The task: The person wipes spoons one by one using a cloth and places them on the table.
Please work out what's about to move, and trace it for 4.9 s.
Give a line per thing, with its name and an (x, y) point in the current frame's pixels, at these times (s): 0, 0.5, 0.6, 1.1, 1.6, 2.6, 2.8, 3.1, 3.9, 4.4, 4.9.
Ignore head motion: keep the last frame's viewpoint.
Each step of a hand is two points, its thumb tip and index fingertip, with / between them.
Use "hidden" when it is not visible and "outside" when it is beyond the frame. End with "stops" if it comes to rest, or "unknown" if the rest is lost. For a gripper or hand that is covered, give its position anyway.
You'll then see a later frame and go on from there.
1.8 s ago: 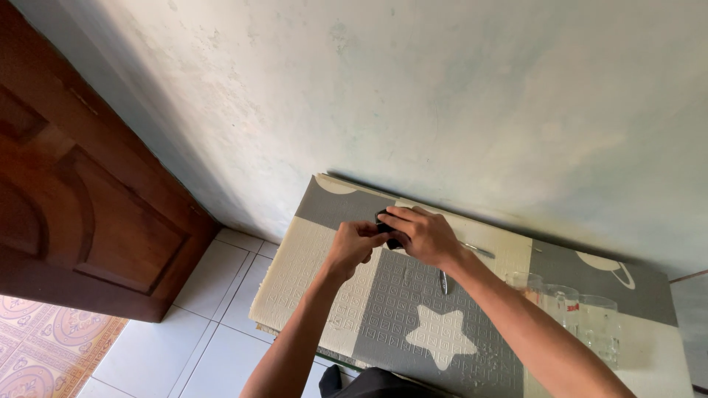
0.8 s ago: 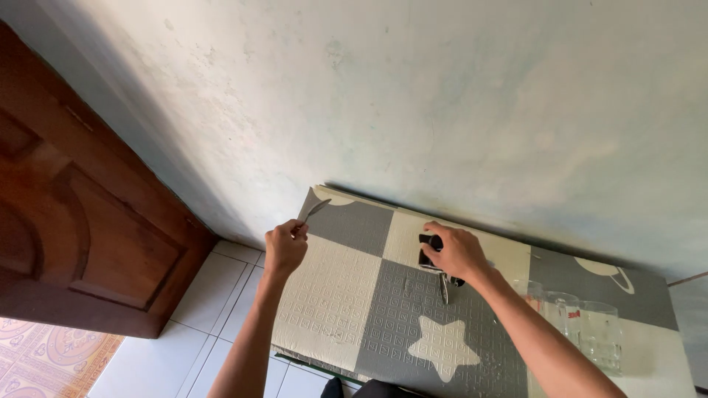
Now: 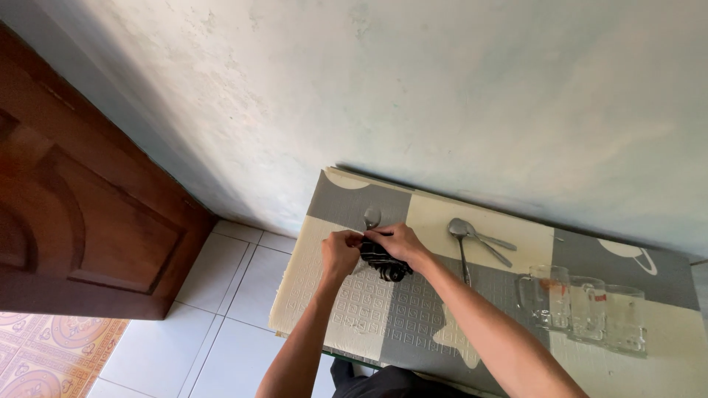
black plaid cloth: (383, 258) (375, 261) (375, 263) (425, 247) (477, 259) (551, 287) (531, 279) (488, 298) outside outside outside
metal spoon: (461, 250) (461, 250) (461, 250) (461, 250) (460, 252) (458, 257) (463, 256) (453, 263) outside outside outside
left hand: (358, 246)/(361, 236) (346, 245)/(353, 241) (346, 245)/(353, 242) (407, 237)/(395, 220) (470, 228)/(460, 228) (461, 260)/(450, 261) (470, 267)/(463, 267) (464, 285)/(460, 281) outside outside outside
right hand: (368, 236)/(367, 237) (359, 239)/(361, 239) (360, 239)/(362, 240) (436, 220)/(416, 230) (481, 255)/(475, 256) (559, 280)/(552, 272) (536, 272)/(531, 268) (504, 263)/(474, 285) outside outside outside

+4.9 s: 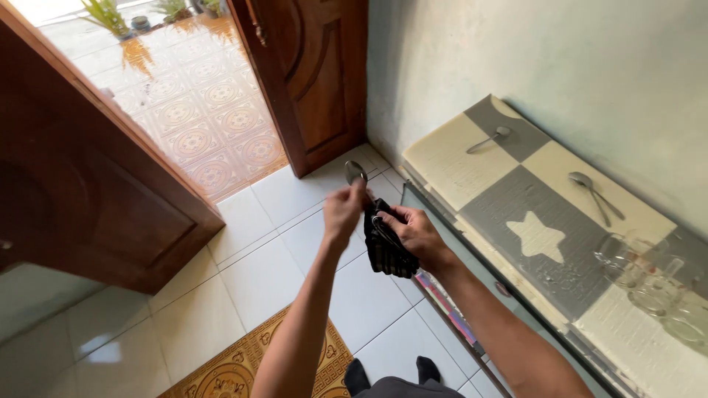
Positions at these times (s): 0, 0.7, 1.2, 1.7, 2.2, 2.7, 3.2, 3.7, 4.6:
black plaid cloth: (387, 242) (410, 193) (349, 219) (224, 344) outside outside outside outside outside
metal spoon: (363, 188) (392, 201) (315, 232) (222, 364) outside outside outside outside outside
left hand: (360, 181)/(369, 191) (392, 206)/(401, 217) (316, 253)/(314, 245) (228, 382)/(247, 354) outside outside outside outside outside/(162, 394)
right hand: (379, 215)/(371, 220) (401, 190)/(408, 174) (344, 220)/(346, 201) (222, 337)/(200, 320) outside outside outside outside outside

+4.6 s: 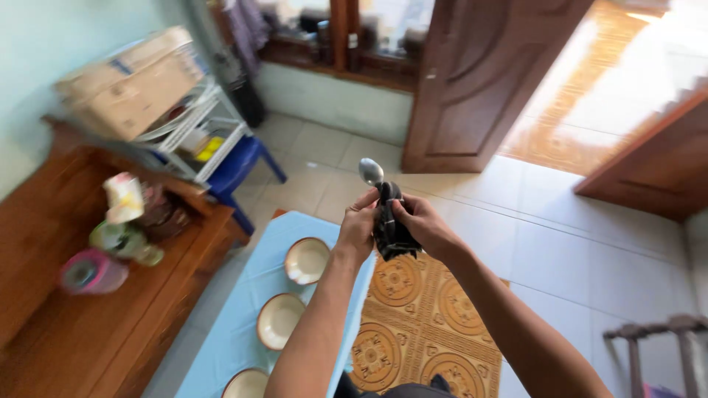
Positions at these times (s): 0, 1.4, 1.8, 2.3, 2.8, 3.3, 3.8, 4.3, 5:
black plaid cloth: (393, 224) outside outside outside outside outside outside outside outside
metal spoon: (377, 184) outside outside outside outside outside hidden hidden outside
left hand: (387, 201)/(391, 183) outside outside outside outside outside outside outside outside
right hand: (391, 202)/(379, 209) outside outside outside outside outside outside outside outside

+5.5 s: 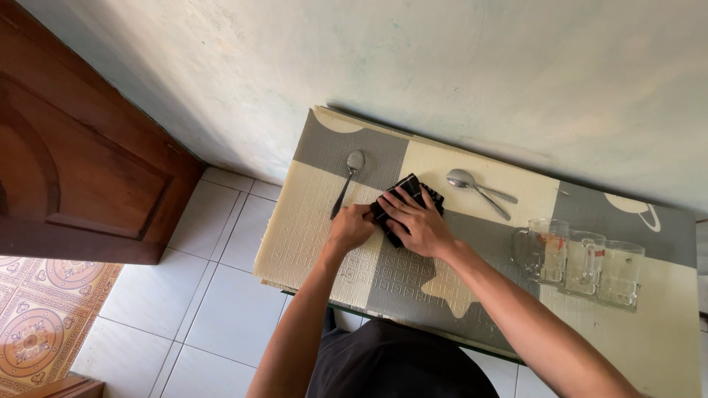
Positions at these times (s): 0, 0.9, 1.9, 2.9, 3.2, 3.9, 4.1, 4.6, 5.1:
black plaid cloth: (406, 207) (416, 194) (426, 198) (436, 172) (415, 166) (411, 182) (419, 180) stops
metal spoon: (385, 202) (393, 195) (404, 200) (392, 169) (394, 177) (404, 167) (392, 156) (400, 178) (402, 180)
left hand: (367, 217)/(371, 215) (383, 202)/(393, 206) (383, 210)/(396, 213) (388, 180)/(389, 176) (394, 182)/(393, 182) (392, 187)/(395, 183) (387, 173)/(387, 167) (394, 187)/(398, 183) (396, 192)/(399, 190)
right hand: (391, 219)/(384, 196) (415, 170)/(421, 158) (419, 162)/(425, 178) (436, 151)/(440, 143) (415, 171)/(417, 154) (411, 177)/(411, 161) (413, 168)/(420, 150) (408, 160)/(424, 143) (415, 165)/(425, 159)

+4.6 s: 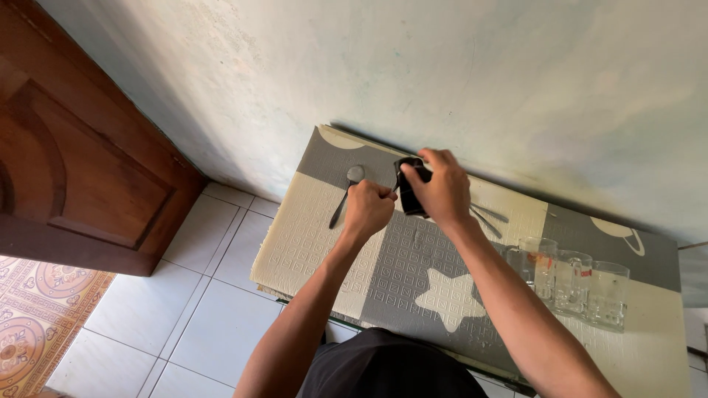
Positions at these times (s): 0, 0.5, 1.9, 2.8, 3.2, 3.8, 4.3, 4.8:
black plaid cloth: (412, 187) (416, 187) (406, 202) (412, 207) (416, 203) (335, 203) (287, 241) (342, 241)
metal spoon: (395, 189) (397, 191) (391, 172) (392, 157) (386, 145) (304, 161) (242, 194) (299, 189)
left hand: (389, 197)/(393, 194) (391, 202)/(394, 201) (396, 194)/(392, 192) (383, 137)/(382, 143) (376, 122)/(376, 133) (299, 151)/(302, 157) (225, 172)/(231, 173) (279, 165)/(282, 164)
right hand: (403, 170)/(418, 156) (409, 175)/(419, 170) (411, 169)/(390, 182) (402, 176)/(399, 193) (401, 173)/(403, 191) (314, 168)/(315, 185) (255, 211)/(264, 225) (315, 217)/(320, 226)

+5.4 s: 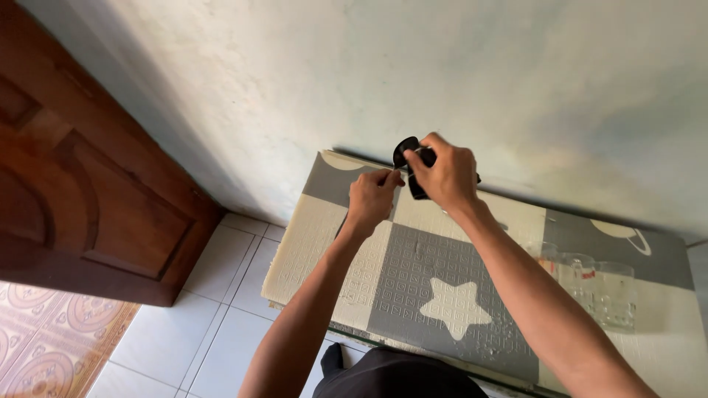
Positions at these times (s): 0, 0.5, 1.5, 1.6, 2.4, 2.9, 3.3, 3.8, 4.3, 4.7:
black plaid cloth: (416, 168) (428, 170) (419, 188) (422, 188) (421, 194) (439, 184) (436, 181) (432, 207) (423, 242) (440, 266)
metal spoon: (399, 169) (401, 169) (400, 189) (403, 192) (400, 193) (423, 193) (425, 189) (412, 189) (383, 190) (362, 228)
left hand: (398, 172)/(402, 186) (399, 171)/(399, 185) (389, 190)/(398, 194) (392, 193)/(398, 200) (393, 193)/(398, 196) (416, 194)/(421, 194) (411, 189)/(423, 187) (398, 194)/(408, 200) (378, 196)/(381, 194) (363, 227)/(365, 222)
right hand: (404, 158)/(418, 154) (414, 159)/(424, 155) (403, 169)/(412, 177) (407, 165)/(415, 176) (408, 176)/(410, 179) (435, 161)/(440, 170) (448, 168)/(444, 162) (446, 178)/(443, 177) (413, 234)/(416, 225) (373, 225)/(370, 228)

